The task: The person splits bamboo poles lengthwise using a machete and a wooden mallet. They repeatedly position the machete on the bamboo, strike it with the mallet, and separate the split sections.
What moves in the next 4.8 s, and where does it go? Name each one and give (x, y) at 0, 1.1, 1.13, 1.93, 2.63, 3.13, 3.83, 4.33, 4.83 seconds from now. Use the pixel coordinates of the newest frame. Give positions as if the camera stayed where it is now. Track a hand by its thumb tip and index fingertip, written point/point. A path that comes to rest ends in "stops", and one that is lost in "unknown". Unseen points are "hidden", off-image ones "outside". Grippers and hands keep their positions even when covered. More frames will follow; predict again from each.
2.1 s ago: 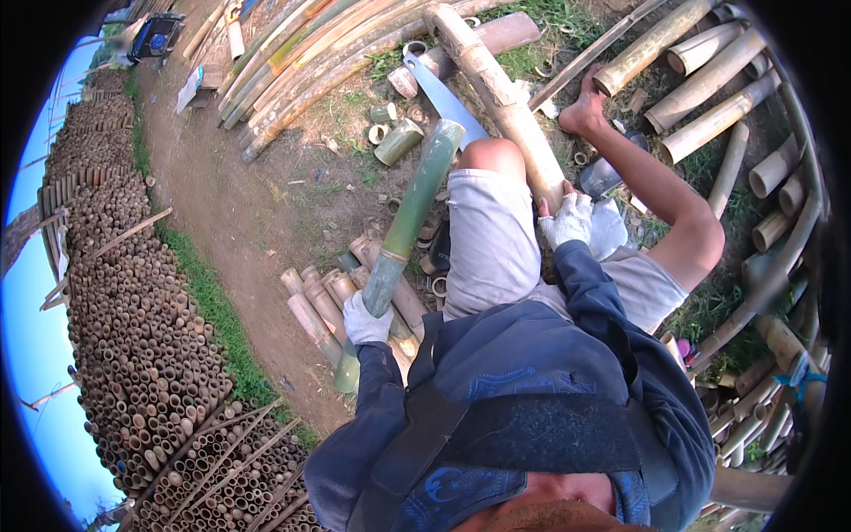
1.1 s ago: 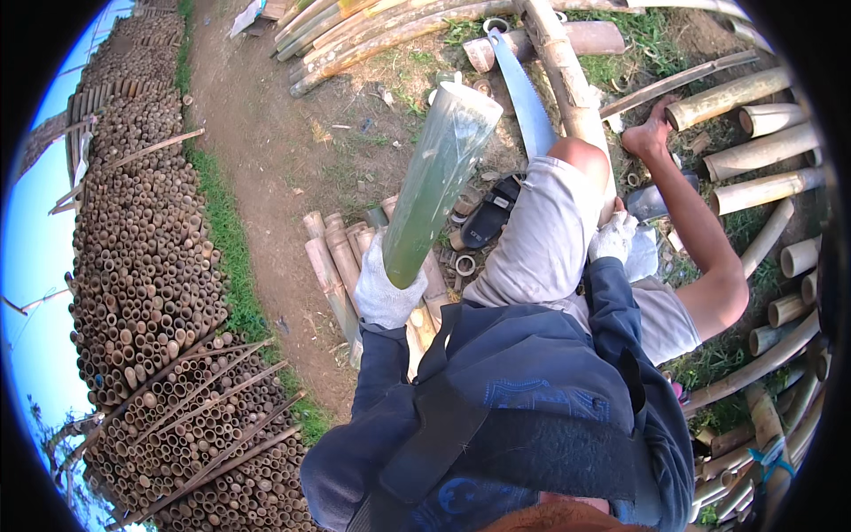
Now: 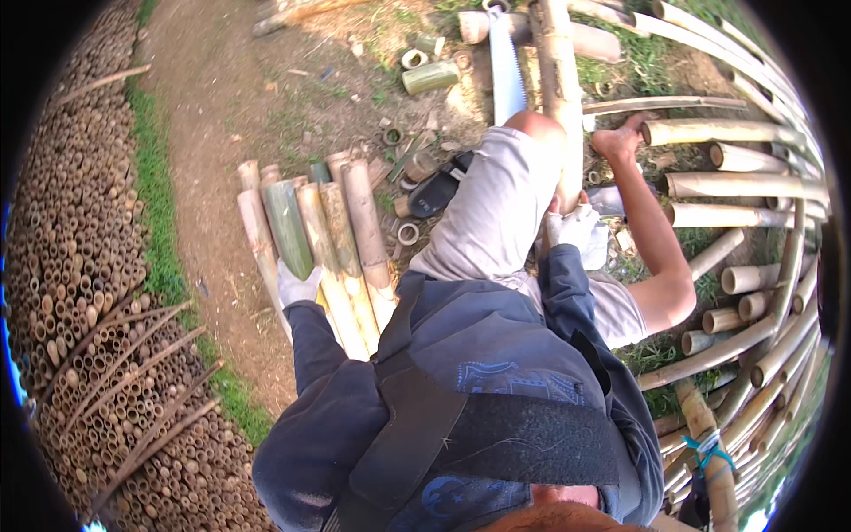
green bamboo section: (296, 257) (288, 234) (288, 234) hidden hidden hidden hidden hidden hidden
short bamboo offcut: hidden hidden hidden hidden (610, 439) (467, 450) hidden hidden hidden
left hand: (319, 270)/(277, 259) (575, 172)/(588, 154) (576, 157)/(588, 138) (467, 53)/(430, 29) (638, 142)/(644, 129) (575, 91)/(582, 71) (584, 94)/(582, 88) stops
right hand: (555, 200)/(586, 195) (547, 208)/(579, 201) (547, 207)/(579, 201) (540, 185)/(570, 179) (604, 453)/(621, 436) (476, 466)/(464, 457) (693, 497)/(711, 524) outside (714, 494)/(708, 518)

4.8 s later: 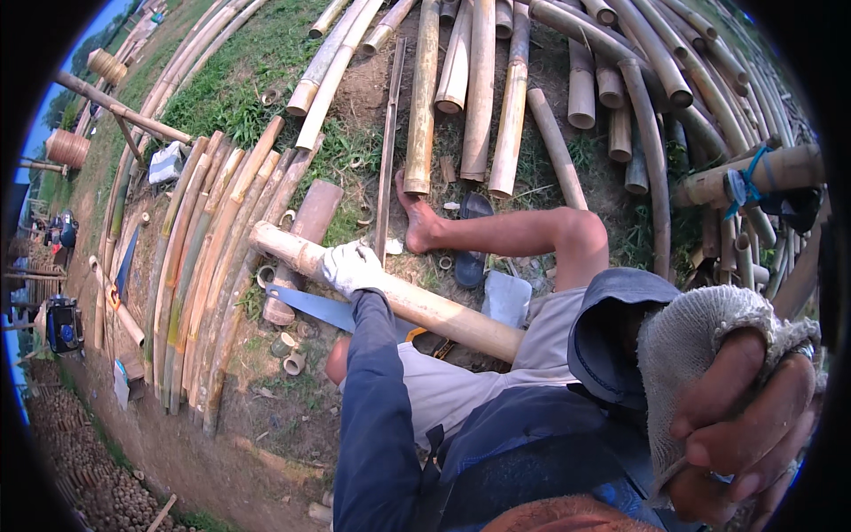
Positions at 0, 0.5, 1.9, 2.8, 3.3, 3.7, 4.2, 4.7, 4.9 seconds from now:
thick tan bamboo pole: (479, 86) (479, 86) (477, 75) (478, 107) (453, 175) (407, 227) (400, 201) (392, 235) (393, 234)
left hand: (363, 246)/(357, 245) (361, 248)/(357, 248) (361, 248)/(357, 245) (364, 244)/(359, 242) (396, 257)/(405, 242) (385, 365)/(367, 333) (346, 392)/(318, 368) (317, 414)/(291, 398) (320, 415)/(294, 400)
right hand: (690, 496)/(717, 501) (523, 137)/(543, 107) (477, 150)/(497, 132) (492, 160)/(466, 160) (412, 291)/(406, 279) (401, 320)/(399, 308) (389, 226)/(396, 225) (365, 258)/(376, 252) (371, 262)/(379, 260)

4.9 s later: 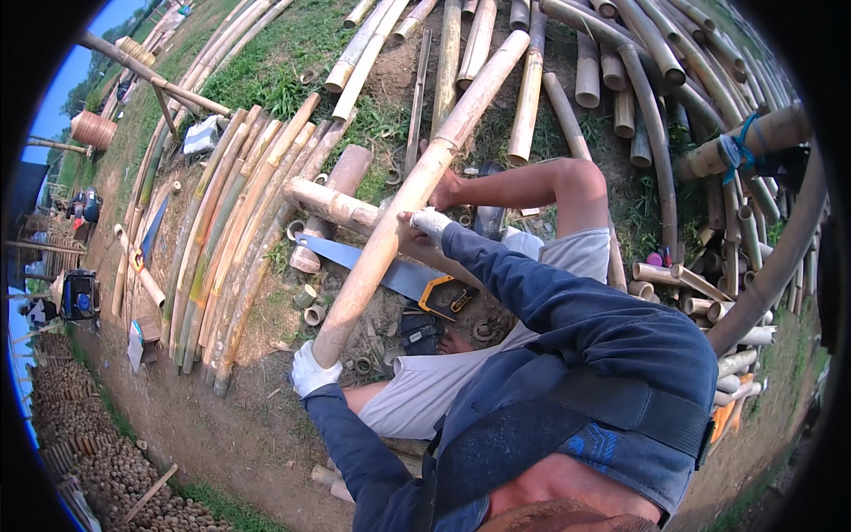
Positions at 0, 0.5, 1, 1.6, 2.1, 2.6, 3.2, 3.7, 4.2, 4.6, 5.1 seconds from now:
thick tan bamboo pole: (419, 186) (422, 180) (424, 172) (460, 80) (551, 32) (609, 20) stops
left hand: (335, 361)/(312, 343) (337, 361)/(316, 348) (338, 360)/(317, 347) (401, 247)/(363, 212) (459, 192)/(443, 169) (354, 274)/(342, 270) (406, 232)/(384, 224) (412, 228)/(391, 222) (378, 185)/(367, 180) (356, 125)/(335, 111) (368, 126)/(358, 127)
right hand: (397, 213)/(404, 214) (394, 207)/(401, 211) (398, 197)/(404, 206) (467, 89)/(466, 89) (579, 65)/(549, 71) (658, 153)/(648, 155) (577, 260)/(576, 261) (587, 267)/(587, 267) (615, 261)/(616, 261) (663, 219)/(666, 219) (662, 226)/(666, 227)

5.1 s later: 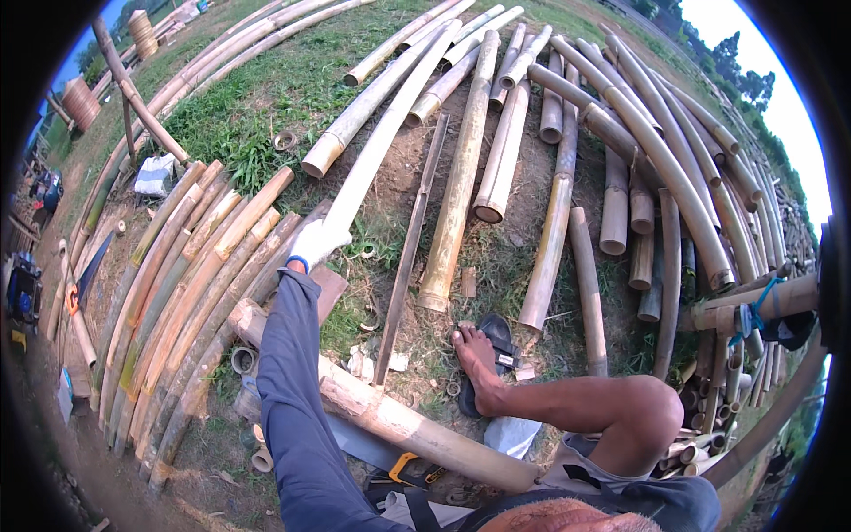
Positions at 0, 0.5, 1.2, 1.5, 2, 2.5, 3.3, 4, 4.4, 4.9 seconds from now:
long pale bamboo pole: (384, 130) (320, 384) (298, 416) (298, 423) (299, 438) (308, 446) (299, 126) outside (332, 396) (324, 376)
hand saw with orange and black handle: (366, 447) (366, 447) (366, 447) (366, 447) (366, 447) (366, 447) (366, 447) (366, 447) (366, 447) (357, 431)
left hand: (348, 240)/(334, 235) outside/(278, 519) (303, 440)/(267, 417) (313, 437)/(279, 419) (320, 498)/(287, 485) (348, 510)/(324, 508) outside outside (300, 454)/(280, 451) (302, 445)/(283, 435)
right hand: (652, 379)/(653, 376) (559, 430)/(558, 426) (606, 420)/(605, 415) (666, 396)/(663, 389) (697, 366)/(700, 339) (391, 403)/(390, 380) unknown

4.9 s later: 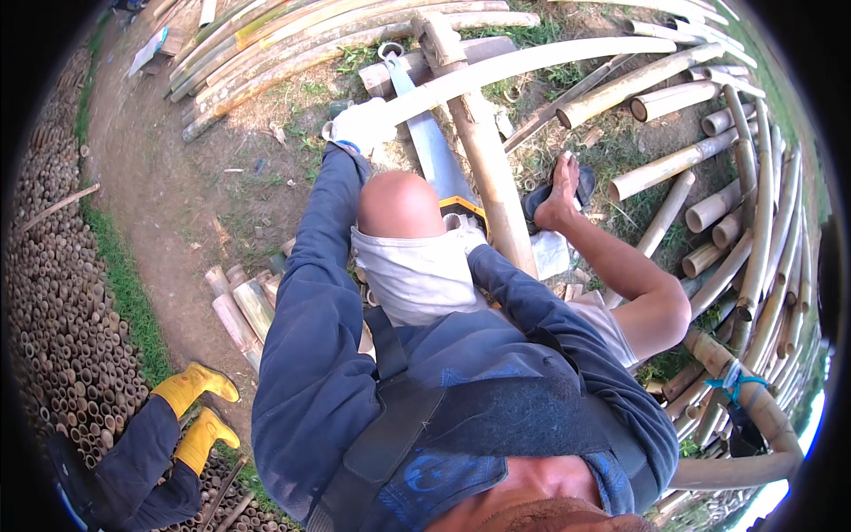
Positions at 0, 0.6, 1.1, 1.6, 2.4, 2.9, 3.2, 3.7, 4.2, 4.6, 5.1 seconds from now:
long pale bamboo pole: (499, 64) (510, 60) (526, 56) (505, 56) (506, 58) (470, 63) (457, 69) (458, 66) (462, 64) (455, 68) (454, 70)
hand saw with orange and black handle: (436, 157) (457, 212) (493, 193) (430, 109) (422, 86) (428, 73) (463, 134) (429, 91) (414, 58) (462, 137) (480, 172)
left hand: (393, 128)/(384, 111) (386, 111)/(379, 99) (390, 115)/(380, 97) (395, 108)/(376, 93) (390, 95)/(376, 99) (394, 110)/(372, 92) (389, 116)/(370, 88) stops
right hand: (450, 236)/(450, 223) (496, 278)/(496, 255) (546, 267)/(550, 246) (460, 174)/(465, 149) (442, 168)/(447, 133) (440, 150)/(448, 121) (473, 219)/(477, 177) (438, 166)/(445, 133) (409, 114)/(421, 87) (470, 216)/(475, 183) (488, 258)/(496, 222)

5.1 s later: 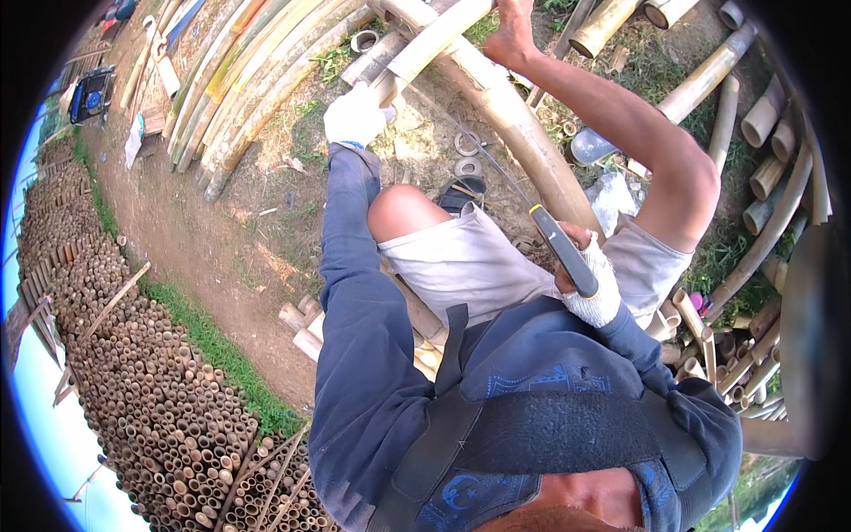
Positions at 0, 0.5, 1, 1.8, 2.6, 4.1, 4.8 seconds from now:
long pale bamboo pole: (439, 35) (431, 39) (431, 40) (438, 35) (428, 41) (433, 36) (416, 57)
hand saw with orange and black handle: (503, 173) (483, 151) (381, 66) (508, 181) (403, 83) (454, 130) (469, 140)
right hand: (545, 244)/(543, 202) (525, 217)/(519, 177) (419, 123)/(418, 88) (551, 255)/(549, 211) (448, 141)/(448, 106) (501, 194)/(495, 159) (516, 204)/(514, 169)

